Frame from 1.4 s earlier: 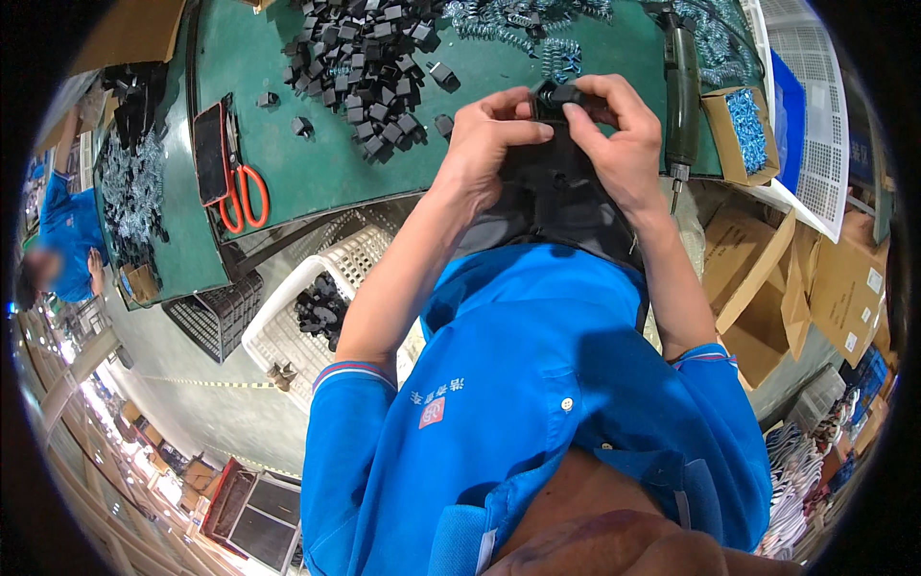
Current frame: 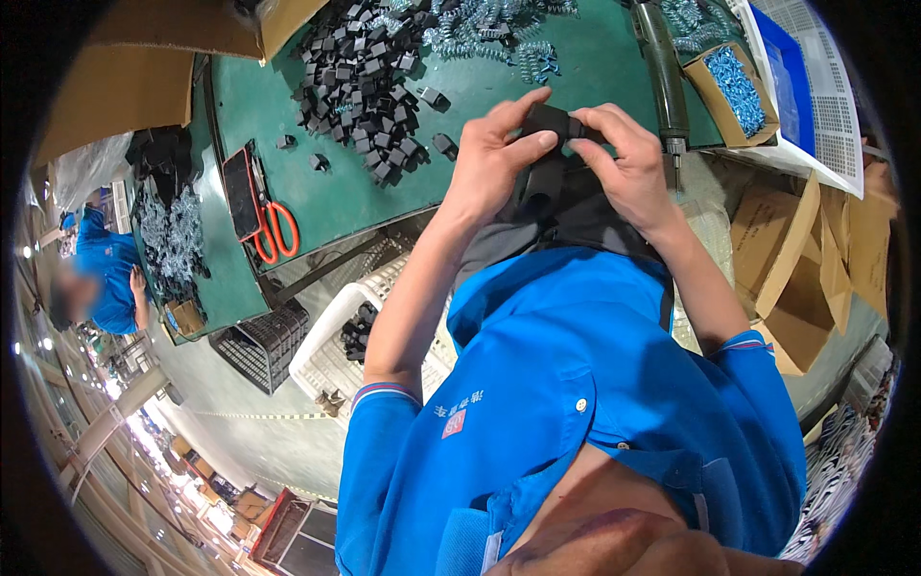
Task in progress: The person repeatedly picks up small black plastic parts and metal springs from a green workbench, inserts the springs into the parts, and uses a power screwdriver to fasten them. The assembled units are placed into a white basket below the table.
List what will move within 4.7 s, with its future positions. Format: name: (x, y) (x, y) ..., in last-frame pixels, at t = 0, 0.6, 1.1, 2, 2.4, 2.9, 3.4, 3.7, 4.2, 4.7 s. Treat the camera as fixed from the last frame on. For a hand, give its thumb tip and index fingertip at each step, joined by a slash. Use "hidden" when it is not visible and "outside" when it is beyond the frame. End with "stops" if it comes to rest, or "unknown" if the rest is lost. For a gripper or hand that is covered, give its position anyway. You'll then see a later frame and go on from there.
dark green electric screwdriver: (662, 69) (662, 69) (662, 69) (662, 69) (662, 69) (713, 32) (692, 38) (683, 45) (697, 49) (687, 48)
round black plastic housing: (547, 161) (537, 157) (534, 152) (525, 146) (531, 141) (529, 138) stops
small black plastic cap: (574, 128) (573, 128) (587, 126) stops
small blue screw: hidden hidden hidden hidden hidden (610, 131) (584, 119) stops
left hand: (556, 139)/(546, 93) (577, 150)/(560, 122) (577, 148)/(559, 129) (562, 152)/(561, 128) (571, 149)/(562, 127) (574, 145)/(560, 128) (574, 146)/(561, 134) (571, 146)/(559, 126) (573, 148)/(560, 126) (567, 145)/(563, 134)
right hand: (578, 144)/(576, 120) (595, 140)/(582, 121) (617, 134)/(619, 104) (593, 145)/(588, 120) (640, 93)/(684, 57) (696, 56)/(675, 2) (635, 36)/(630, 26) (622, 41)/(622, 40) (621, 50)/(625, 42) (612, 50)/(626, 9)

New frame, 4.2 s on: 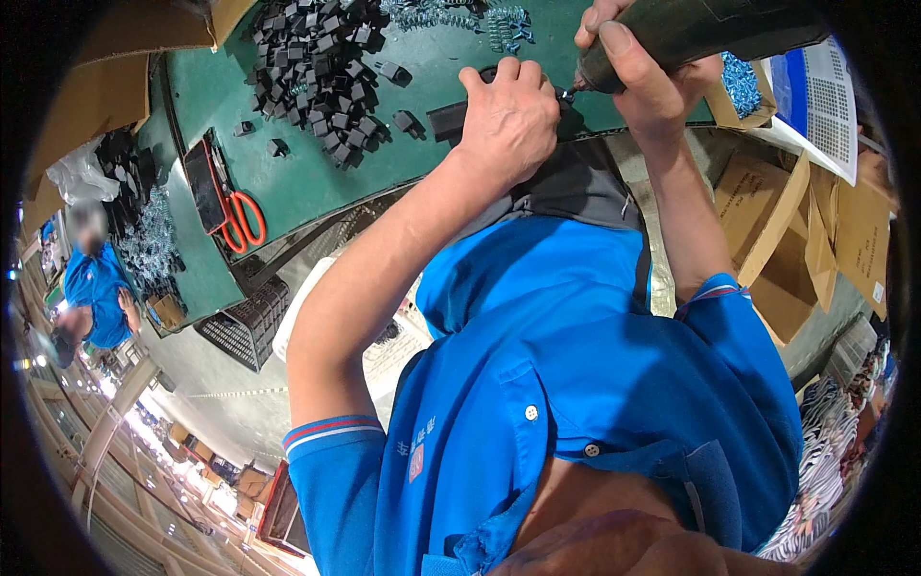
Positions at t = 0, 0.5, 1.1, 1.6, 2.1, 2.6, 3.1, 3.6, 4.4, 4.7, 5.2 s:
dark green electric screwdriver: (698, 29) (685, 26) (673, 16) (744, 17) (621, 35) stops
round black plastic housing: (495, 112) (493, 114) (496, 112) (496, 104) (509, 166) (468, 223) (483, 233) (496, 253) (348, 365) hidden hidden
small black plastic cap: (564, 104) (563, 104) (565, 103) (565, 95) (514, 124) (481, 173) (491, 203) (504, 213) hidden hidden hidden
small blue screw: (566, 95) (560, 96) (557, 97) (563, 93) (513, 123) (481, 169) (491, 201) (502, 210) hidden hidden hidden
left hand: (547, 119)/(534, 96) (541, 117)/(536, 104) (541, 119)/(537, 107) (549, 116)/(535, 93) (527, 153)/(508, 121) (487, 193)/(468, 179) (500, 226)/(479, 198) (511, 233)/(498, 218) (339, 345)/(323, 346) (348, 235)/(335, 230) outside
right hand: (606, 23)/(611, 14) (595, 22)/outside (570, 70)/(574, 51) (696, 19)/outside (527, 104)/(552, 128) (475, 150)/(499, 184) (488, 188)/(499, 223) (500, 196)/(520, 233) (731, 59)/(735, 54) (730, 65)/(742, 75) (740, 67)/(739, 74)

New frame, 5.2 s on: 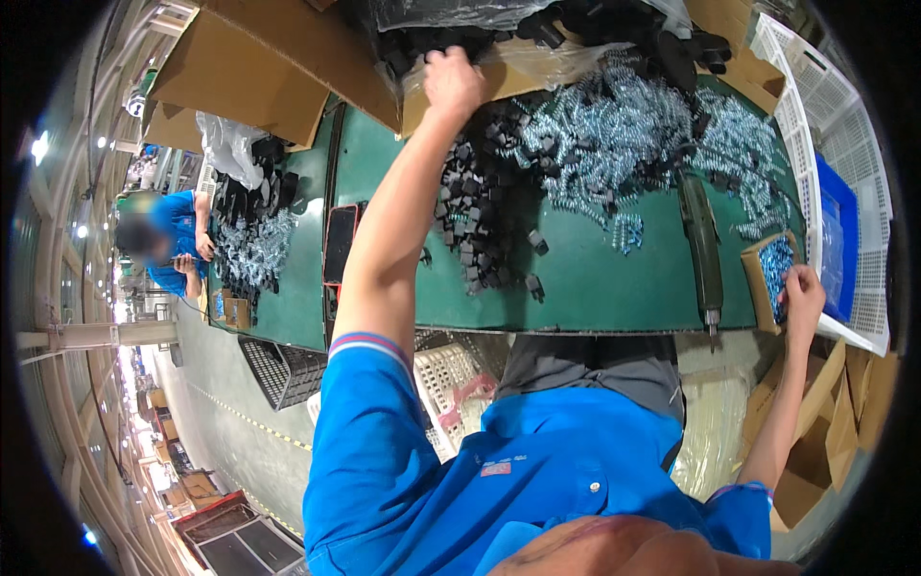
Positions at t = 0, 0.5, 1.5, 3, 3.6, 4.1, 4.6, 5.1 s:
round black plastic housing: hidden (518, 83) (597, 294) (594, 301) (594, 301) (594, 301) (606, 294) (606, 304)
small black plastic cap: hidden hidden hidden (553, 230) (586, 267) (647, 255) (630, 254) (629, 259)
metal coil spring: hidden hidden hidden (632, 250) (612, 264) (612, 264) (612, 261) hidden
small blue screw: hidden (760, 351) (712, 352) hidden hidden hidden hidden hidden
left hand: (474, 65)/(452, 60) (511, 110)/(496, 106) (589, 350)/(598, 321) (553, 244)/(551, 222) (587, 280)/(588, 254) (598, 278)/(582, 228) (611, 282)/(598, 252) (588, 262)/(604, 269)
right hand: (790, 270)/(789, 276) (765, 352)/(762, 350) (720, 352)/(715, 355) (636, 253)/(643, 241) (627, 277)/(623, 246) (647, 266)/(651, 252) (625, 261)/(638, 248) (625, 267)/(637, 258)

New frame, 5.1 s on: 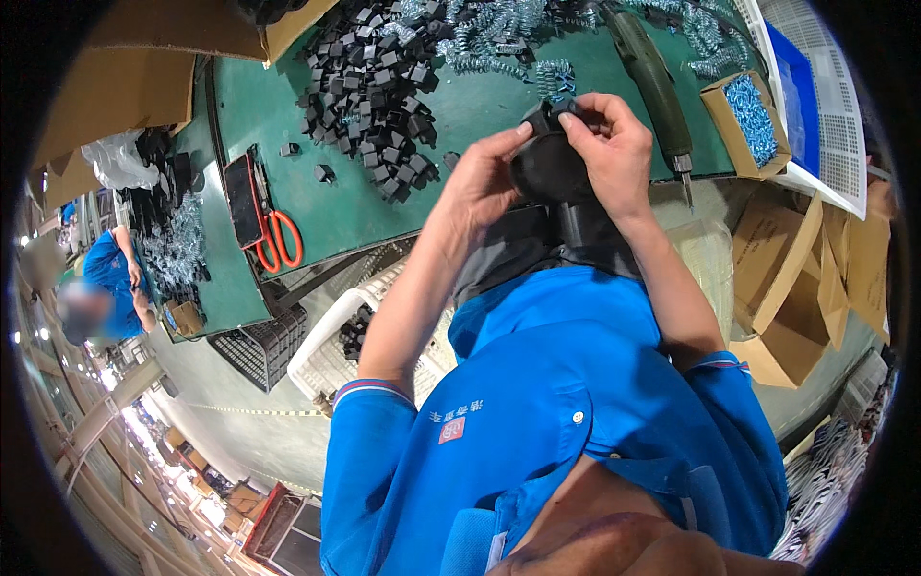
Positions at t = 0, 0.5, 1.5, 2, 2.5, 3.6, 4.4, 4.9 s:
dark green electric screwdriver: (651, 84) (651, 84) (651, 84) (655, 81) (780, 128) (736, 96) (730, 65) (645, 62)
round black plastic housing: (550, 166) (588, 205) (556, 172) (540, 154) (550, 156) (546, 158) (549, 164) (557, 160)
small black plastic cap: (566, 109) (605, 142) (597, 141) (593, 133) (604, 137) (608, 141) (608, 144) (611, 137)
small blue screw: hidden hidden hidden hidden (667, 174) (616, 146) (614, 144) (609, 135)
left hand: (516, 123)/(538, 128) (571, 162)/(583, 147) (588, 160)/(582, 136) (585, 159)/(577, 130) (594, 157)/(583, 135) (595, 157)/(580, 140) (595, 156)/(585, 147) (601, 157)/(587, 139)
right hand: (563, 119)/(575, 107) (603, 153)/(609, 137) (613, 158)/(607, 136) (638, 102)/(669, 62) (767, 99)/(748, 68) (686, 65)/(687, 43) (666, 107)/(650, 45) (645, 99)/(665, 71)

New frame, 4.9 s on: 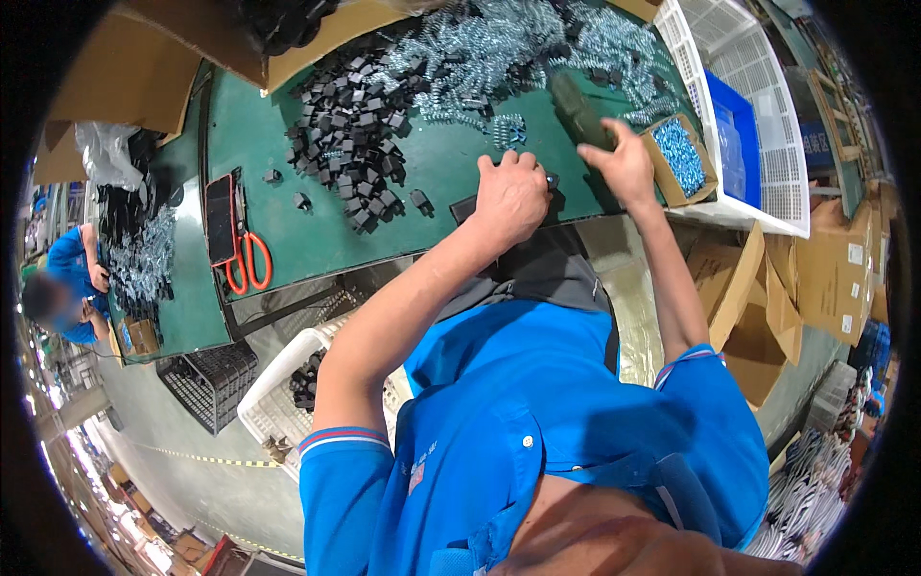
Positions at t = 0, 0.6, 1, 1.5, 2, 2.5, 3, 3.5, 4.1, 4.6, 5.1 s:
dark green electric screwdriver: (581, 115) (584, 143) stops
round black plastic housing: hidden hidden (292, 26) (302, 73) (490, 188) (482, 185) (477, 192) (488, 196) stops
metal coil spring: hidden hidden hidden hidden hidden hidden hidden (435, 128) (427, 124) (418, 127) (466, 149)
small black plastic cap: hidden hidden hidden hidden hidden hidden hidden hidden hidden (475, 101) (520, 114)
left hand: (542, 199)/(530, 185) (311, 368)/(303, 362) (311, 53)/(281, 34) (290, 75)/(294, 57) (497, 171)/(498, 165) (469, 118)/(466, 114) (473, 142)/(465, 115) (441, 127)/(445, 114) (433, 126)/(444, 95) (429, 130)/(428, 98) (468, 157)/(468, 132)
right hand: (581, 147)/(599, 123) (676, 148)/(684, 150) (680, 153)/(686, 152) (680, 150)/(686, 150) (695, 199)/(694, 193) (605, 259)/(604, 253) (602, 261)/(602, 251) (604, 260)/(603, 248) (623, 243)/(626, 225) (479, 106)/(482, 90) (513, 127)/(516, 104)

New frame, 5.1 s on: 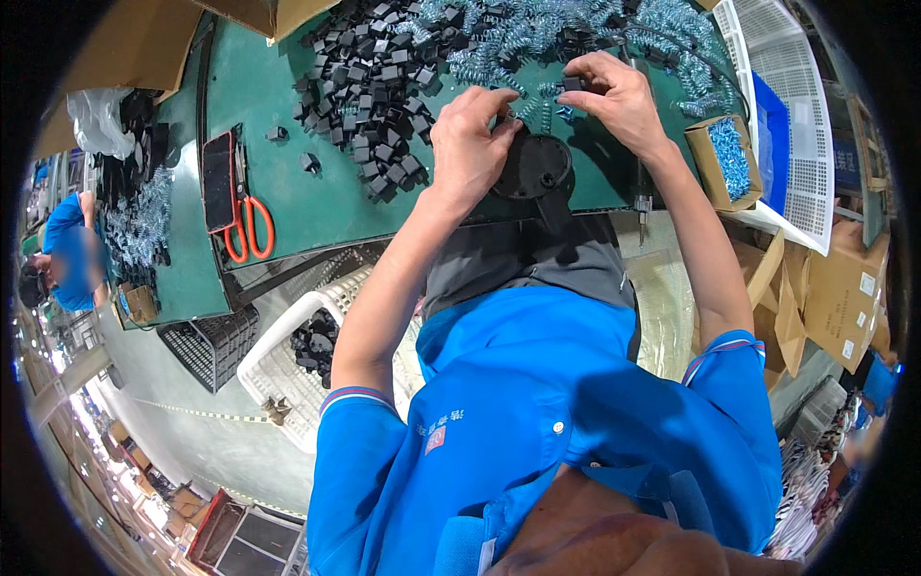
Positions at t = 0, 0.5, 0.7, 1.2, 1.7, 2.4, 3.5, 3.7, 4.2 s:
round black plastic housing: (532, 167) (532, 167) (532, 167) (530, 184) (529, 177) (543, 248) (515, 198) (515, 193) (513, 187)
metal coil spring: (509, 115) (516, 132) (517, 132) hidden hidden hidden hidden hidden hidden
small black plastic cap: (573, 85) (551, 107) (539, 111) (522, 135) (538, 124) (570, 193) (567, 179) stops
left hand: (511, 124)/(514, 97) (517, 140)/(515, 107) (517, 137)/(516, 106) (487, 161)/(473, 126) (498, 145)/(511, 146) (542, 200)/(556, 188) (558, 199)/(553, 172) (561, 195)/(551, 172) (554, 196)/(542, 178)
right hand: (564, 98)/(569, 73) (557, 121)/(546, 99) (544, 126)/(535, 108) (520, 142)/(526, 126) (534, 135)/(535, 126) (566, 211)/(565, 188) (627, 175)/(638, 153) (632, 149)/(662, 118) (632, 147)/(649, 114)

